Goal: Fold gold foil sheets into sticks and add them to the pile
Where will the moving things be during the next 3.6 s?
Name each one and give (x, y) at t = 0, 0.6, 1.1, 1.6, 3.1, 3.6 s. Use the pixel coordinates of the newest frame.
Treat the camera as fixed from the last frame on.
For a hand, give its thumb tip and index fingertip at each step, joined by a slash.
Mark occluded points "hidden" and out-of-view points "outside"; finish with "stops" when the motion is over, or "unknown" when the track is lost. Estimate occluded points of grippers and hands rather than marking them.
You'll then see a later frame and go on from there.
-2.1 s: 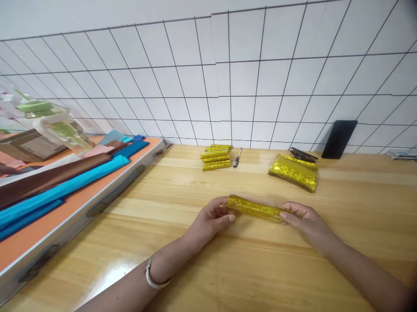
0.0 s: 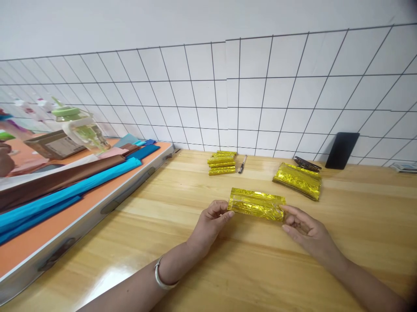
gold foil sheet with brown paper backing: (257, 205) (260, 207) (259, 212) (258, 230) (258, 225) (257, 237)
left hand: (234, 212)/(234, 212) (238, 217)/(238, 212) (234, 216)/(232, 218) (231, 219)/(231, 220) (231, 234)/(231, 240) (237, 233)/(238, 227)
right hand: (285, 226)/(281, 208) (288, 219)/(292, 194) (289, 230)/(283, 216) (294, 254)/(288, 257) (286, 245)/(275, 244) (283, 249)/(275, 248)

